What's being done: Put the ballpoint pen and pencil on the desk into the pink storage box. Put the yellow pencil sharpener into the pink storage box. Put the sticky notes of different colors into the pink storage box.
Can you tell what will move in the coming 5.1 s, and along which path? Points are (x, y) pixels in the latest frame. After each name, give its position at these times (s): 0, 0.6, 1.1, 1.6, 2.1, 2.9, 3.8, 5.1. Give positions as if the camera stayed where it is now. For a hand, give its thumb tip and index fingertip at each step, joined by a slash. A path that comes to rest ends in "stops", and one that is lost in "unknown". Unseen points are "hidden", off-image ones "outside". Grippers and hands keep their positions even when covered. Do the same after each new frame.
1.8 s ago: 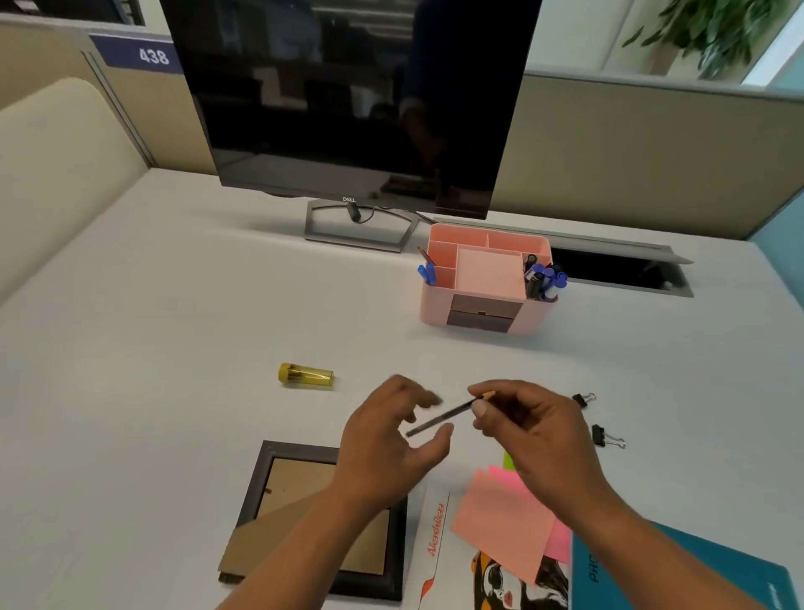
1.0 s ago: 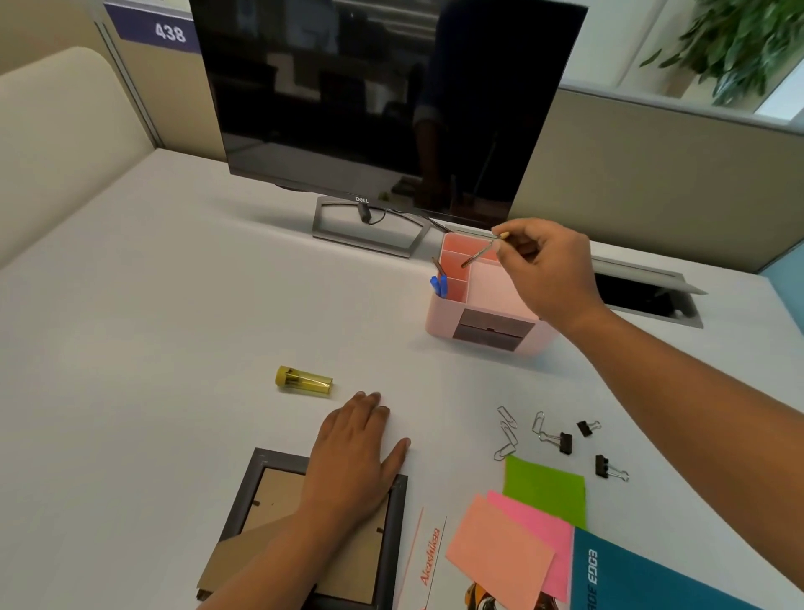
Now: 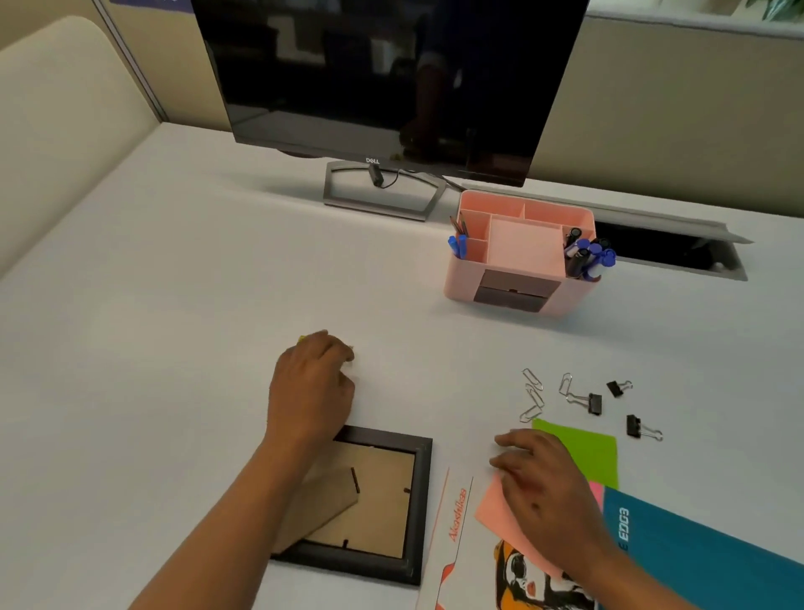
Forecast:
yellow pencil sharpener: (304, 340) (384, 359) (457, 355) (511, 179) (491, 198) hidden hidden hidden
peach sticky notes: (502, 518) (502, 518) (502, 518) (502, 518) (502, 518) (502, 518) (502, 518) (521, 512)
left hand: (334, 382)/(346, 361) (389, 360)/(381, 351) (455, 356)/(456, 351) (410, 348)/(370, 312) (410, 347)/(371, 311) (459, 421)/(432, 367) (452, 421)/(430, 377) (452, 421)/(433, 375)
right hand: (501, 467)/(489, 462) (499, 450)/(487, 439) (472, 375)/(473, 346) (514, 176)/(518, 150) (491, 195)/(492, 183) (574, 461)/(572, 443) (595, 486)/(599, 463) (519, 535)/(552, 471)

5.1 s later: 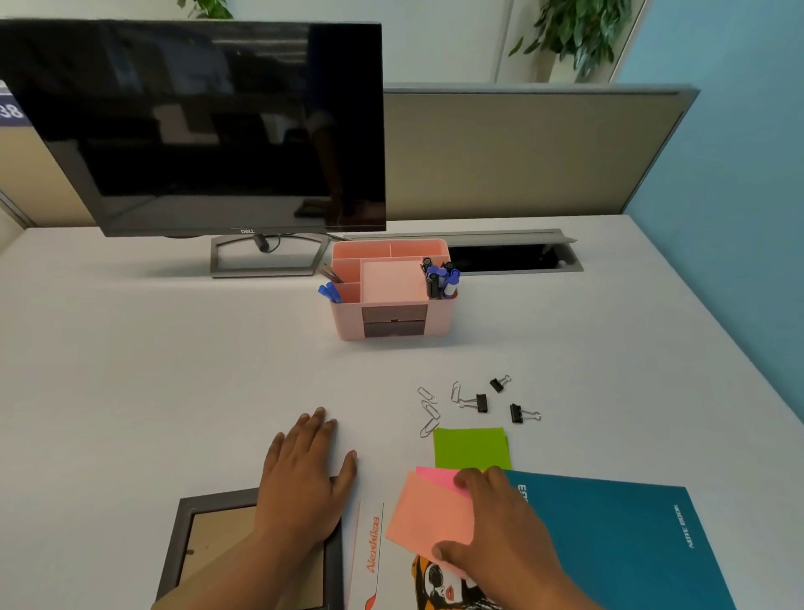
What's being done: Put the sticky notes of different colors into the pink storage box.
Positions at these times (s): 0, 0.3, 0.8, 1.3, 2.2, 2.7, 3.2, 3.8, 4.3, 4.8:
peach sticky notes: (432, 521) (434, 528) (452, 478) (435, 211) (412, 245) (414, 246) (407, 257) stops
pink sticky notes: (438, 477) (438, 477) (438, 477) (438, 477) (438, 477) (438, 477) (438, 477) (438, 477) (445, 501) (444, 396)
left hand: (351, 453)/(334, 415) (352, 452)/(334, 416) (352, 450)/(332, 410) (351, 447)/(333, 413) (351, 456)/(335, 430) (351, 453)/(335, 431) (351, 449)/(335, 428) (353, 449)/(332, 415) stops
right hand: (424, 542)/(446, 473) (441, 525)/(452, 512) (457, 474)/(443, 424) (462, 194)/(439, 193) (419, 214)/(409, 219) (436, 249)/(435, 242) (429, 235)/(428, 232) (459, 466)/(463, 437) (461, 531)/(463, 473) (480, 411)/(464, 394)

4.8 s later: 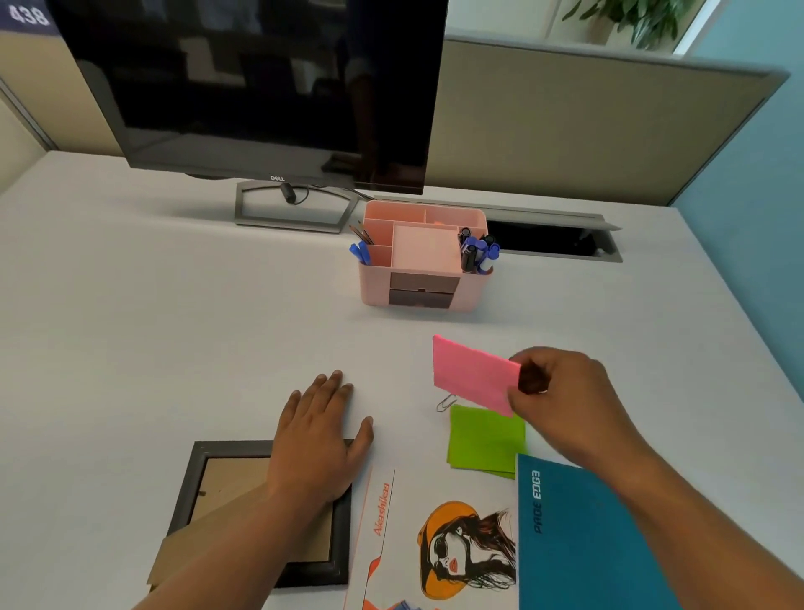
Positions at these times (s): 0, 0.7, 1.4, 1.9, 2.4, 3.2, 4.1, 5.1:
pink sticky notes: (476, 375) (460, 202) (448, 218) (448, 218) (448, 218) (448, 218) (448, 218) hidden
green and orange sticky note pad: (486, 440) (486, 440) (486, 440) (486, 440) (482, 441) (467, 442) (486, 209) (451, 221)
right hand: (510, 394)/(496, 375) (483, 177)/(467, 170) (494, 198)/(477, 196) (500, 404)/(500, 386) (475, 462)/(511, 397) (483, 449)/(492, 387) (522, 194)/(511, 182) (495, 217)/(487, 209)

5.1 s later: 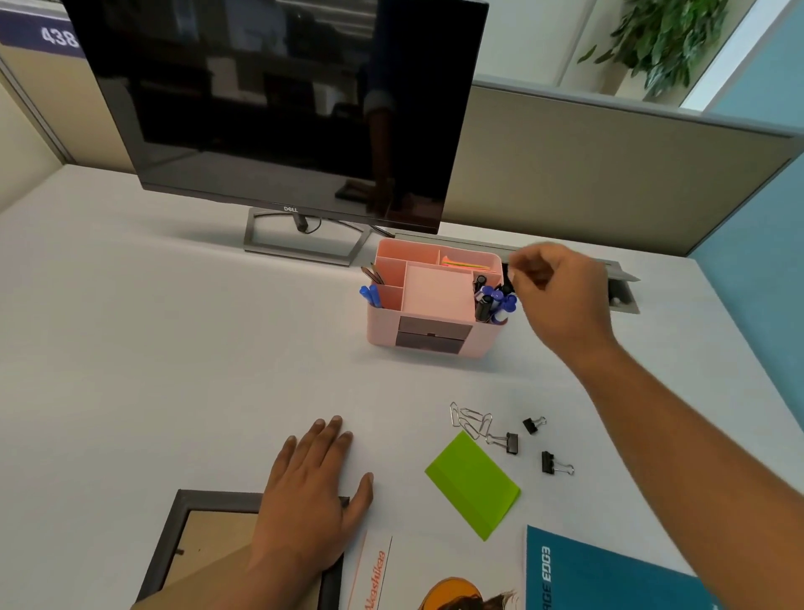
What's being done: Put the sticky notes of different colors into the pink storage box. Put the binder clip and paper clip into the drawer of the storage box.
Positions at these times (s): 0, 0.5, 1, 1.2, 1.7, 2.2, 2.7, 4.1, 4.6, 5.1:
green sticky notes: (474, 484) (474, 484) (469, 489) (467, 488) (460, 398) (484, 244) (471, 250) (469, 260) stops
left hand: (370, 474)/(351, 432) (369, 475)/(349, 428) (369, 476)/(349, 429) (369, 476)/(349, 429) (370, 474)/(350, 426) (371, 474)/(352, 425) (373, 472)/(353, 431) (372, 481)/(349, 431) (431, 403)/(408, 392) (425, 341)/(445, 338)
right hand: (515, 271)/(507, 262) (484, 501)/(517, 463) (465, 526)/(505, 497) (472, 516)/(486, 504) (513, 398)/(504, 382) (517, 224)/(506, 223) (492, 232)/(485, 230) (569, 545)/(588, 494) stops

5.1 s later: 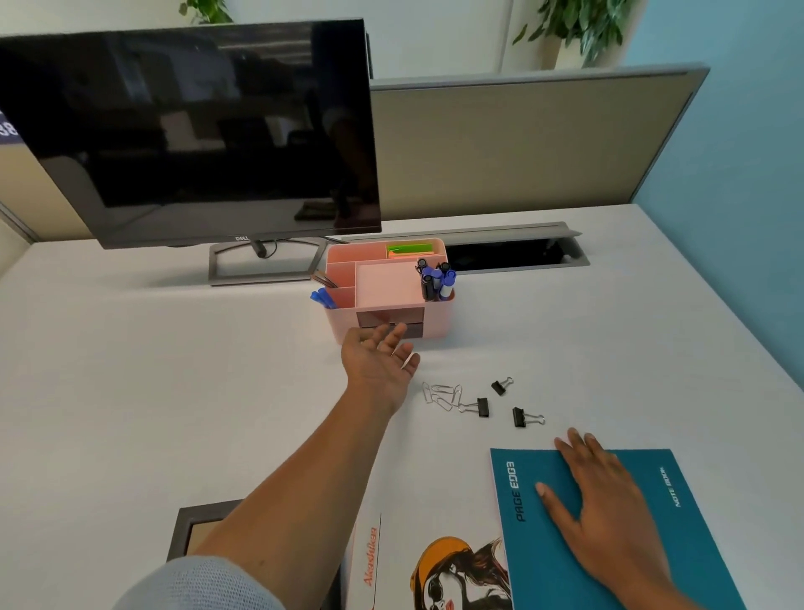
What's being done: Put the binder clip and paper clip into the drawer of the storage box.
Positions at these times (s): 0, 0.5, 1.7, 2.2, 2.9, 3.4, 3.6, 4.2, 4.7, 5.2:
black binder clip: (481, 406) (481, 406) (481, 406) (481, 408) (471, 376) (391, 335) (395, 336) stops
black binder clip: (520, 416) (520, 416) (520, 416) (520, 416) (520, 416) (520, 416) (520, 416) (520, 416) (520, 417) (467, 360)
upper translucent drawer: (389, 317) (389, 317) (393, 353) stops
left hand: (378, 329)/(399, 324) (355, 322)/(400, 315) (364, 360)/(404, 354) (472, 404)/(470, 393) (480, 384)/(470, 366) (405, 340)/(388, 330) (404, 339)/(391, 332) (348, 348)/(331, 339) (347, 408)/(296, 368) (350, 421)/(298, 368)
right hand: (542, 482)/(558, 434) (540, 482)/(556, 435) (541, 482)/(559, 437) (541, 482)/(558, 437) (542, 481)/(558, 436) (543, 483)/(558, 440) (542, 482)/(558, 439) (541, 483)/(557, 438) (525, 430)/(516, 400) (463, 370)/(460, 348)

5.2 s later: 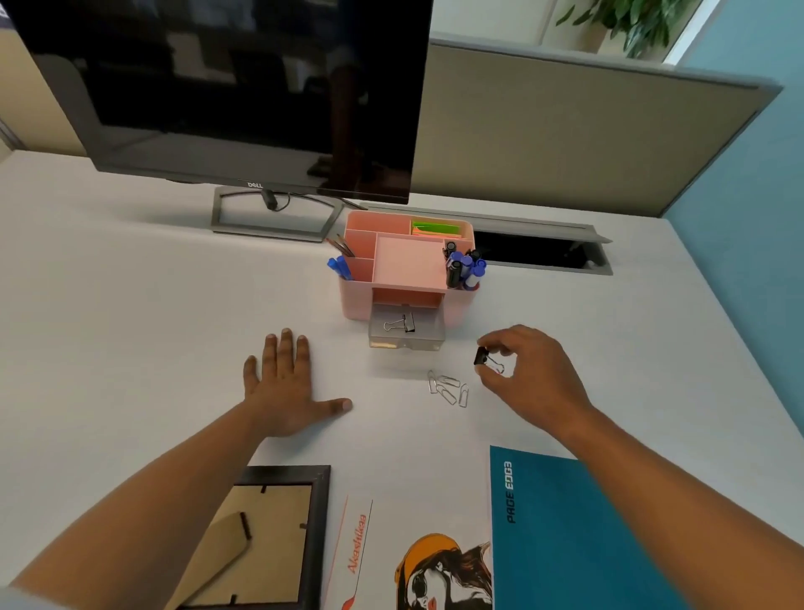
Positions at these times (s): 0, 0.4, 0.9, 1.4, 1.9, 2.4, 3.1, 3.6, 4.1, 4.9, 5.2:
black binder clip: (482, 356) (424, 313) (418, 314) (418, 314) (418, 314) (418, 314) (418, 314) hidden hidden hidden hidden
small black binder clip: (506, 388) (506, 388) (506, 388) (506, 387) (453, 328) (384, 319) (381, 319) hidden hidden hidden hidden
upper translucent drawer: (406, 338) (406, 338) (406, 338) (406, 338) (406, 338) (406, 338) (406, 338) (405, 298) stops
lower translucent drawer: hidden hidden hidden hidden hidden hidden hidden (394, 313) (403, 313) (404, 359) (404, 361)
right hand: (479, 366)/(478, 342) (425, 316)/(414, 290) (512, 335)/(495, 316) (515, 395)/(494, 378) (451, 333)/(443, 313) (400, 307)/(380, 291) (403, 384)/(398, 358) (394, 356)/(394, 317) (390, 363)/(392, 324) (435, 367)/(422, 351) (491, 378)/(477, 371)

